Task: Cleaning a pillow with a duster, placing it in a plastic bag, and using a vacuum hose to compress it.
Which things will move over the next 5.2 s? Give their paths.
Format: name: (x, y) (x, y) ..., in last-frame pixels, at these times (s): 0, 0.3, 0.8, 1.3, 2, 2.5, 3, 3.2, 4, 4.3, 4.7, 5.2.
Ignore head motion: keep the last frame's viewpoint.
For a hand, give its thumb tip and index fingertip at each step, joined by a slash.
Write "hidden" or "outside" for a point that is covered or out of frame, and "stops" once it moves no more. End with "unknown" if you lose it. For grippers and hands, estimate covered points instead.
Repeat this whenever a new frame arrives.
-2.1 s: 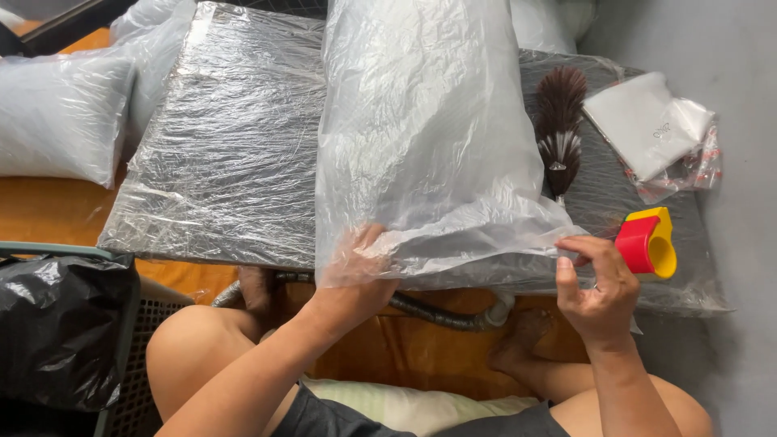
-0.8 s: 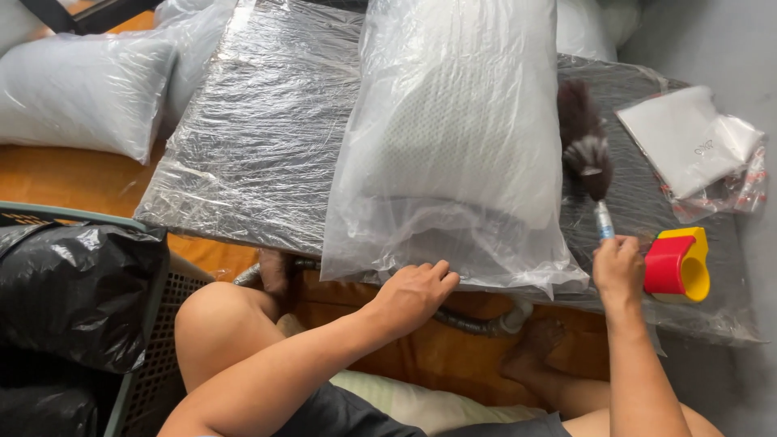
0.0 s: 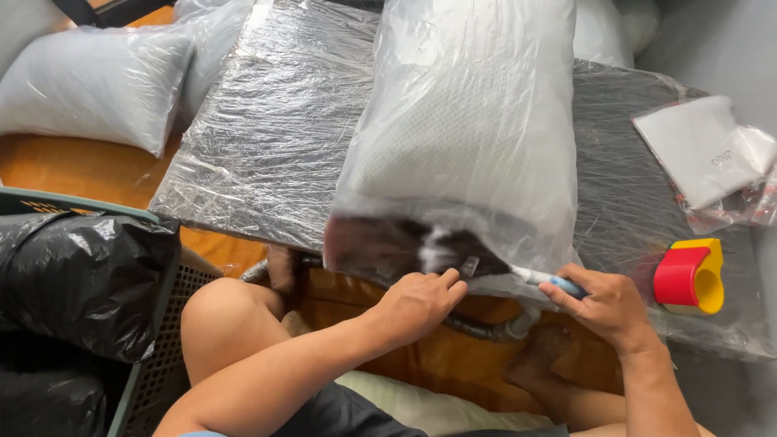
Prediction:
pillow in clear plastic bag: (466, 140) (464, 140) (463, 137) (472, 148) (484, 172) (460, 149) (468, 157) (481, 162) (470, 151) (466, 154) (473, 155) (473, 154)
feather duster with blue handle: (447, 250) (463, 209) (440, 238) (603, 171) (613, 175) stops
vacuum hose with grey nozzle: (467, 328) (467, 328) (467, 328) (467, 328) (467, 328) (425, 311) (408, 308) (414, 325) (408, 311) (415, 319) (423, 331) (432, 334)
left hand: (446, 298)/(449, 293) (448, 299)/(452, 295) (458, 292)/(451, 296) (478, 308)/(499, 284) (387, 252)/(354, 231) (376, 255)/(367, 248) (378, 233)/(380, 233) (417, 271)/(410, 257) (408, 260)/(405, 260) (409, 261)/(404, 258) (413, 270)/(414, 272) (413, 273)/(412, 278)
right hand: (548, 288)/(562, 286) (543, 281)/(550, 280) (533, 281)/(547, 283) (621, 242)/(639, 237) (537, 326)/(541, 355) (510, 319)/(527, 312) (464, 367)/(472, 332) (453, 378)/(452, 332) (432, 313)/(428, 281) (429, 303)/(433, 270) (429, 295)/(436, 272) (425, 293)/(434, 268)

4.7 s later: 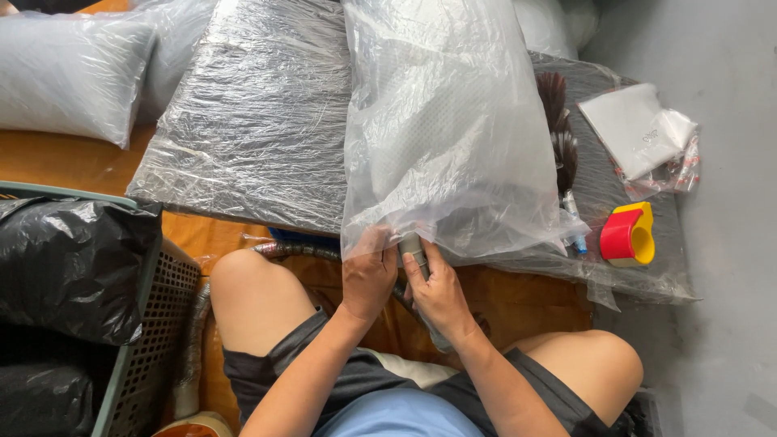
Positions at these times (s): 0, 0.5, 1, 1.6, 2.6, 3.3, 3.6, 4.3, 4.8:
vacuum hose with grey nozzle: (402, 295) (411, 296) (418, 301) (419, 301) (408, 304) (403, 304) (402, 302) (407, 286) (404, 285)
left hand: (394, 235)/(394, 237) (395, 236)/(394, 241) (402, 241)/(398, 242) (403, 250)/(403, 254) (416, 253)/(390, 243) (415, 246)/(390, 250) (413, 249)/(388, 253) (346, 245)/(333, 253) (365, 241)/(369, 241)
right hand: (409, 257)/(414, 240) (405, 256)/(412, 235) (402, 256)/(428, 226) (402, 249)/(424, 230) (416, 244)/(416, 243) (417, 251)/(404, 253) (407, 254)/(400, 236) (397, 238)/(389, 248) (400, 215)/(396, 222)

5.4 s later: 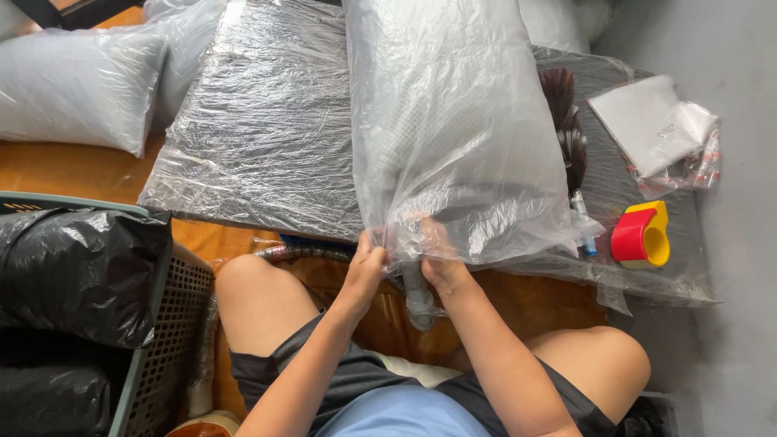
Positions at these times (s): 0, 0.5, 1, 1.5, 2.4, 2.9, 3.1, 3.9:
left hand: (389, 257)/(390, 236) (422, 227)/(400, 226) (430, 240)/(399, 224) (431, 238)/(424, 242) (436, 240)/(428, 236) stops
right hand: (420, 226)/(412, 221) (413, 224)/(408, 230) (426, 215)/(415, 221) (424, 209)/(416, 213) (584, 245)/(589, 255) (495, 209)/(503, 200) (503, 205)/(512, 200) (448, 268)/(459, 227)

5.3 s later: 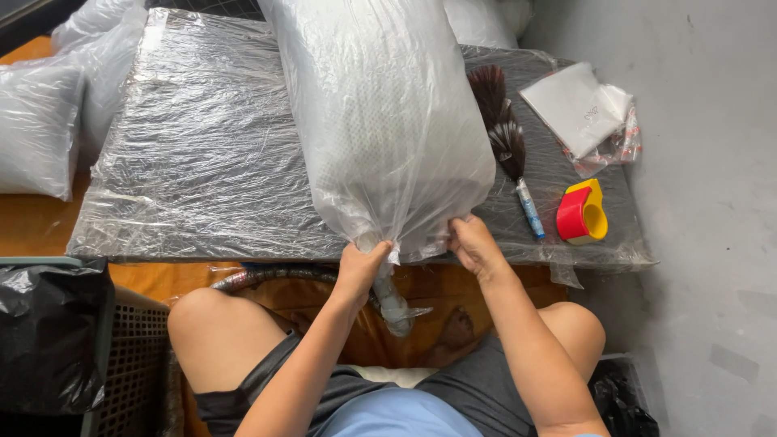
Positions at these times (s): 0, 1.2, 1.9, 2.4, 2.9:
pillow in clear plastic bag: (382, 121) (376, 118) (381, 107) (376, 102) (383, 114)
left hand: (393, 240)/(385, 247) (406, 233)/(383, 230) (396, 240)/(380, 233) (389, 254)/(371, 241) (338, 324)/(334, 293)
right hand: (448, 226)/(444, 212) (393, 236)/(392, 246) (369, 228)/(371, 236) (356, 242)/(358, 236) (367, 238)/(366, 245)

